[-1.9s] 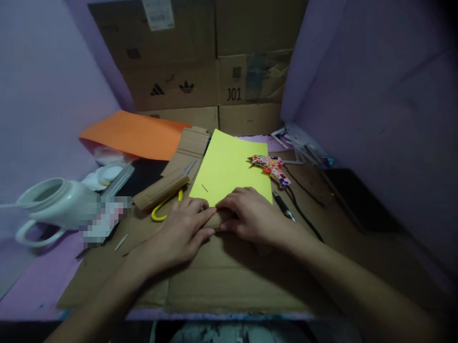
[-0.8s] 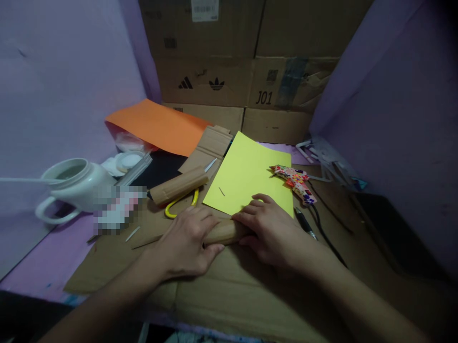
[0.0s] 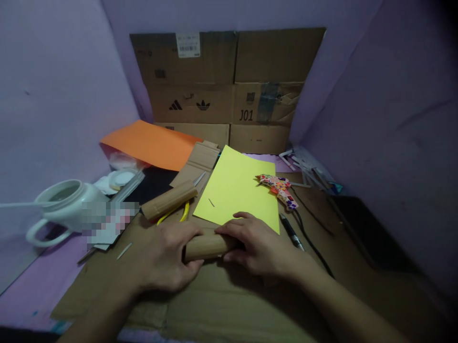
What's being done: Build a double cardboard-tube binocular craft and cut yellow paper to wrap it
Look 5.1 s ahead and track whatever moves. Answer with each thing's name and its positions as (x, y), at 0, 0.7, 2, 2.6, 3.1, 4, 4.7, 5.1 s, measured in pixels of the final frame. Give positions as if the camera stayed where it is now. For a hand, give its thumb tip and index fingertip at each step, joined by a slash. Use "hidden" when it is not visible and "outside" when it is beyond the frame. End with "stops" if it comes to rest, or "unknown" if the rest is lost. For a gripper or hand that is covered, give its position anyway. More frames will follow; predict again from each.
brown cardboard tube with glued seam: (211, 247) (223, 217) (220, 216) (223, 219) (239, 210) (217, 220) (228, 212) (225, 210)
left hand: (195, 255)/(203, 241) (211, 209)/(223, 224) (220, 227)/(215, 208) (222, 230)/(215, 210) (211, 224)/(203, 213) (218, 225)/(212, 223) (223, 223)/(221, 211) (221, 221)/(224, 227)
right hand: (227, 258)/(214, 234) (239, 236)/(237, 183) (237, 223)/(238, 215) (233, 228)/(233, 226) (246, 215)/(245, 214) (237, 227)/(237, 230) (238, 219)/(236, 218) (234, 217)/(232, 213)

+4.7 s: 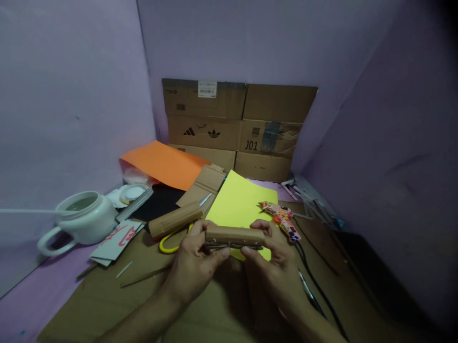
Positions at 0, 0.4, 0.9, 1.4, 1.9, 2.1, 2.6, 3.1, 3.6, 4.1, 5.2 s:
brown cardboard tube with glued seam: (234, 238) (231, 235) (232, 243) (226, 239) (231, 245) (230, 240) (223, 240) (224, 238) (231, 244) (227, 239) (240, 231)
left hand: (229, 249)/(227, 236) (228, 247)/(230, 254) (230, 254)/(224, 267) (225, 248)/(220, 255) (228, 253)/(223, 262) (231, 255)/(228, 254) (227, 254)/(223, 251) (226, 253)/(223, 241) (233, 256)/(229, 246) (235, 253)/(236, 243) (219, 253)/(215, 235)
right hand: (243, 246)/(242, 245) (240, 243)/(237, 240) (240, 252)/(241, 258) (238, 252)/(234, 257) (250, 259)/(251, 268) (246, 254)/(247, 261) (234, 261)/(229, 257) (244, 260)/(253, 232) (249, 261)/(254, 271) (242, 250)/(238, 246) (251, 234)/(254, 239)

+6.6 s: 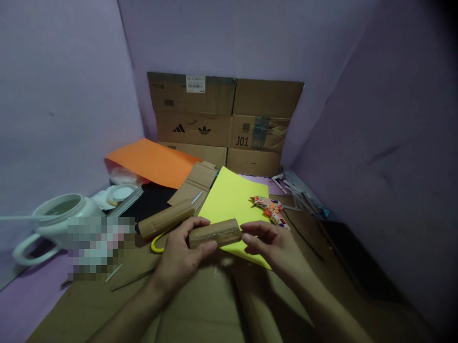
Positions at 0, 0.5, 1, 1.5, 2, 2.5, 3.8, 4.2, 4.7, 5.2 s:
brown cardboard tube with glued seam: (215, 235) (218, 244) (220, 240) (217, 246) (218, 247) (213, 245) (217, 256) stops
brown cardboard tube with glued seam: (254, 300) (251, 301) (245, 250) (241, 255) (242, 253) (244, 258) (246, 261) (249, 262) (248, 257) (248, 262)
left hand: (214, 241)/(208, 225) (220, 248)/(211, 233) (225, 256)/(221, 234) (219, 270)/(224, 249) (224, 267)/(225, 247) (208, 231)/(222, 243) (220, 278)/(224, 259) (224, 275)/(225, 255) (228, 274)/(225, 255) (228, 266)/(223, 251)
right hand: (240, 239)/(240, 234) (250, 298)/(240, 274) (250, 259)/(239, 237) (242, 268)/(232, 253) (241, 265)/(232, 249) (238, 269)/(231, 249) (235, 289)/(229, 256) (241, 291)/(235, 236) (245, 273)/(237, 242) (245, 264)/(229, 247)

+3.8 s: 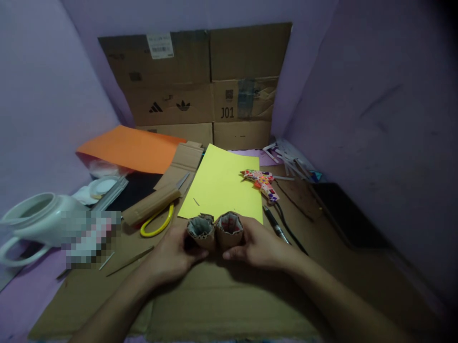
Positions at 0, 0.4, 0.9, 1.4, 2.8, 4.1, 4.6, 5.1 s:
brown cardboard tube with glued seam: (203, 232) (202, 233) (204, 230) (204, 233) (204, 233) (194, 216) stops
left hand: (207, 251)/(212, 234) (211, 248)/(212, 231) (214, 247)/(212, 230) (210, 240)/(211, 227) (210, 238)/(208, 223) (197, 221)/(190, 206) (175, 212)/(174, 218) (157, 207)/(156, 218)
right hand: (222, 259)/(215, 230) (227, 260)/(220, 211) (228, 244)/(222, 216) (225, 236)/(214, 222) (225, 235)/(214, 221) (234, 235)/(218, 216) (236, 234)/(220, 215) (234, 248)/(224, 220)

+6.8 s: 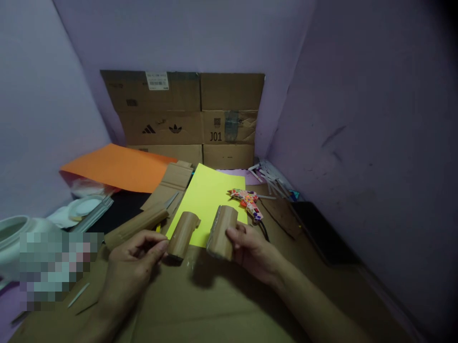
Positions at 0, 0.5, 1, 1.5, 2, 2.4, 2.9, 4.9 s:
brown cardboard tube with glued seam: (223, 232) (217, 242) (214, 244) (211, 257) (208, 248) (215, 255) (204, 258) hidden
left hand: (168, 241)/(164, 245) (176, 248)/(178, 250) (175, 255)/(167, 278) (197, 269)/(191, 237) (195, 269)/(192, 246) (212, 278)/(205, 256) (209, 276)/(213, 254) (73, 197)/(77, 205)
right hand: (226, 234)/(220, 222) (214, 262)/(213, 232) (213, 265)/(209, 234) (212, 269)/(200, 242) (214, 261)/(210, 226) (200, 286)/(207, 248) (198, 285)/(200, 247) unknown

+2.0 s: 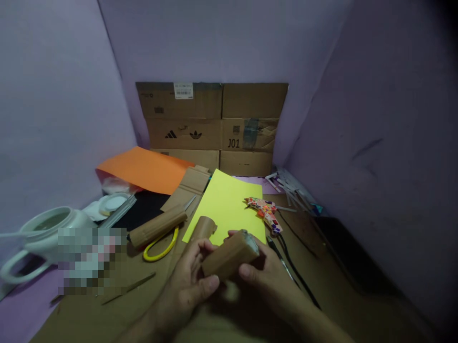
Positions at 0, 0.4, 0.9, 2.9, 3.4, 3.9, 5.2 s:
brown cardboard tube with glued seam: (230, 255) (237, 264) (225, 266) hidden hidden (295, 218) (268, 237)
long rolled cardboard piece: (157, 226) (157, 226) (157, 226) (157, 226) (149, 202) (146, 199) (146, 199)
scissors with red and yellow handles: (169, 234) (169, 234) (169, 234) (169, 234) (169, 234) (173, 222) (211, 242)
left hand: (218, 276)/(213, 252) (233, 288)/(225, 264) (229, 285)/(233, 262) (111, 194)/(113, 201) (152, 211)/(150, 200) (166, 235)/(169, 218) (194, 252)/(218, 227)
right hand: (241, 271)/(231, 233) (224, 294)/(229, 256) (221, 292)/(221, 254) unknown

